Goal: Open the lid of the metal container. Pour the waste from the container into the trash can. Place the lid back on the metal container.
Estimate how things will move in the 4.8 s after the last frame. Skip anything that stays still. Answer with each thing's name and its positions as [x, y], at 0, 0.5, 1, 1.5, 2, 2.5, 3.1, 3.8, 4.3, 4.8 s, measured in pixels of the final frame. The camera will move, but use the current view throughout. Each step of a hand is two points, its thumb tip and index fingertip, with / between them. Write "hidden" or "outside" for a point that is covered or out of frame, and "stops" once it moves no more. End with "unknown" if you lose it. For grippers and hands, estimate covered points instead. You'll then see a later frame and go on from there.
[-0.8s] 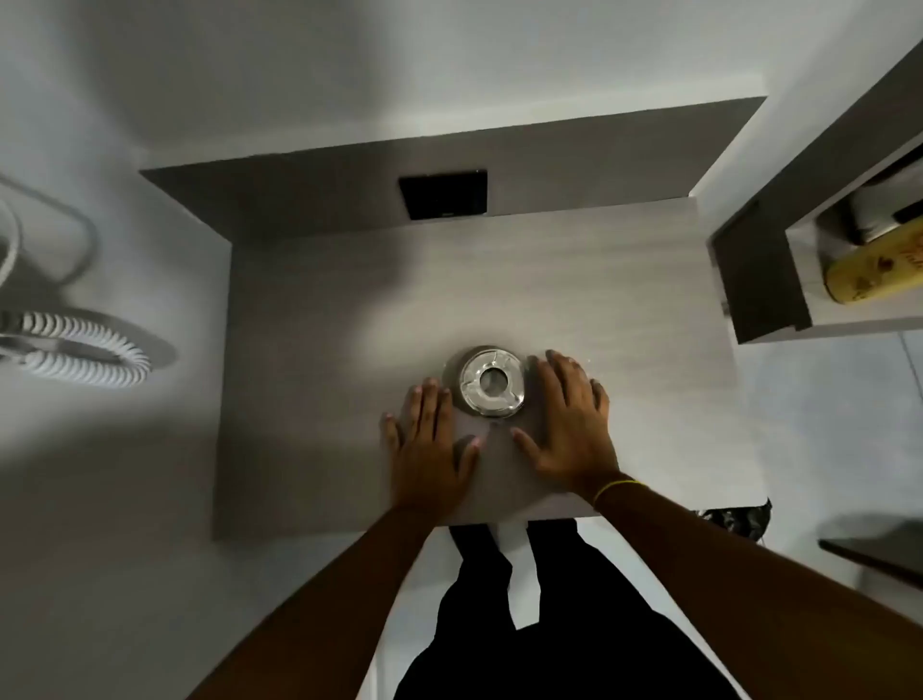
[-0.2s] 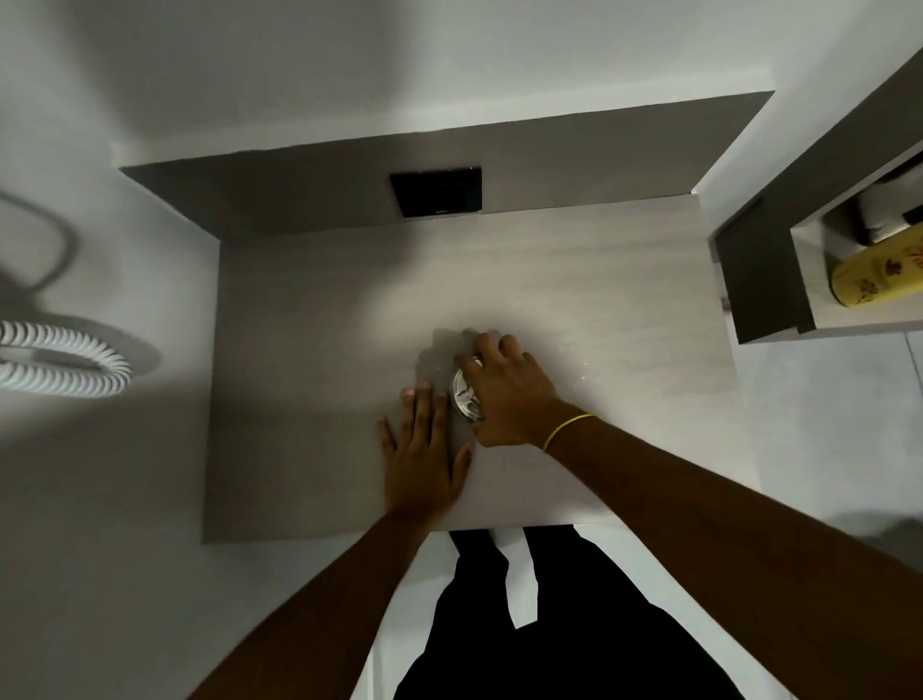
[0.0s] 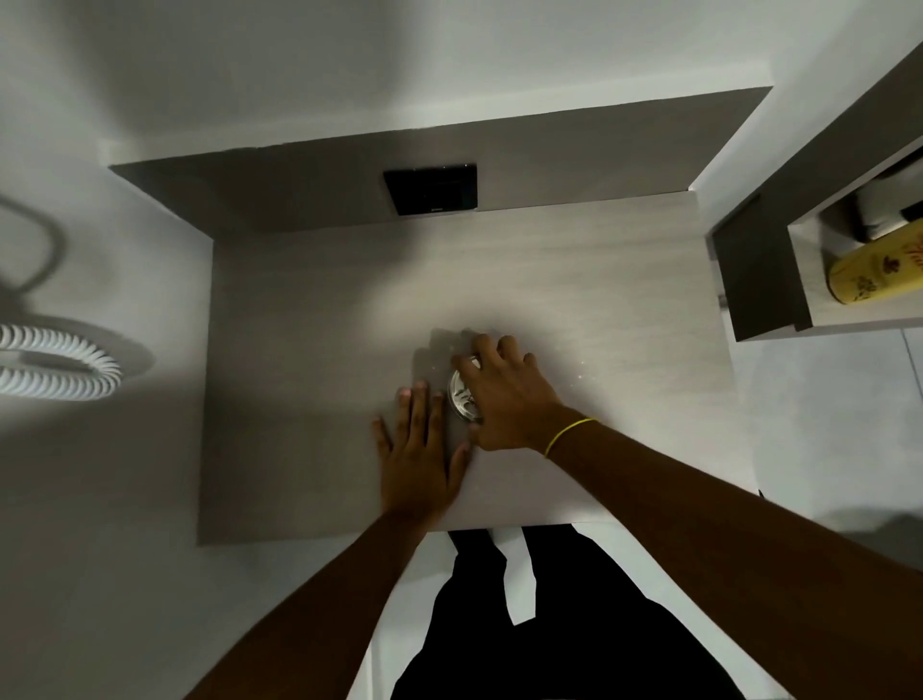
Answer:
round metal lid with center hole: [483, 387] [490, 388] [584, 365] [582, 373] [582, 373] [582, 373] [582, 373] [582, 373] [582, 373] hidden
round metal ashtray bowl: [485, 391] [485, 391] [485, 391] [480, 394] [661, 357] [839, 554] [731, 516] [722, 507] [759, 546] [722, 392]
left hand: [464, 441]/[433, 395] [464, 439]/[434, 394] [461, 439]/[432, 396] [456, 439]/[433, 400] [599, 372]/[612, 321] [822, 593]/[872, 567] [639, 554]/[666, 549] [633, 548]/[660, 547] [702, 570]/[757, 555] [686, 420]/[706, 360]
right hand: [473, 438]/[462, 361] [480, 440]/[464, 357] [559, 407]/[570, 336] [511, 399]/[499, 356] [702, 388]/[708, 341] [860, 586]/outside [733, 530]/[747, 489] [728, 519]/[732, 492] [778, 568]/[784, 558] [784, 425]/[777, 389]

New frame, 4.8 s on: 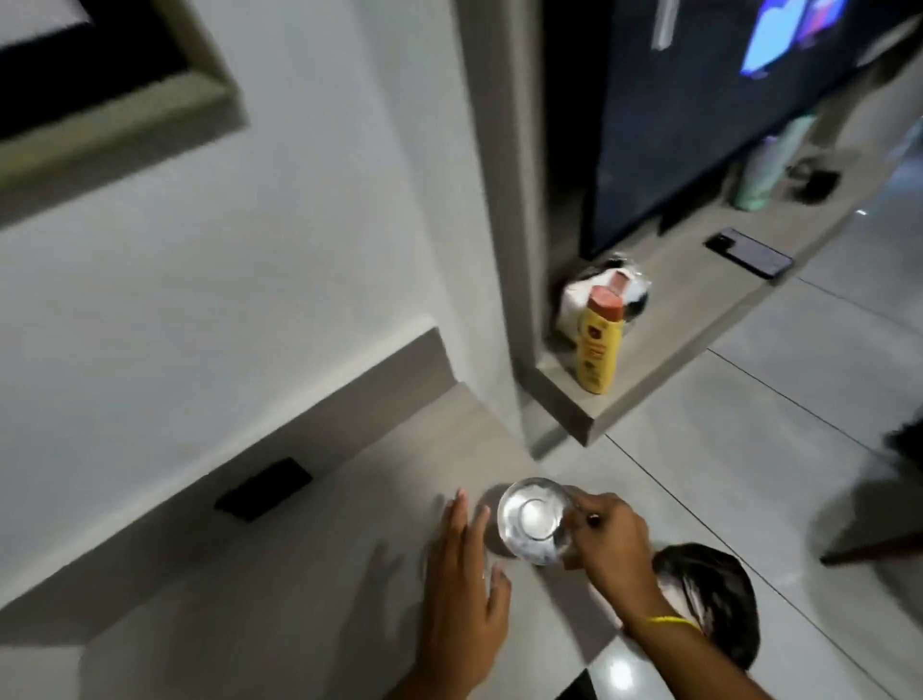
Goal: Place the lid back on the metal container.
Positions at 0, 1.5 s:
round metal ashtray bowl: [537, 520] [389, 630]
left hand: [497, 571]/[486, 512] [361, 690]/[330, 653]
right hand: [575, 523]/[553, 499] [431, 614]/[413, 550]

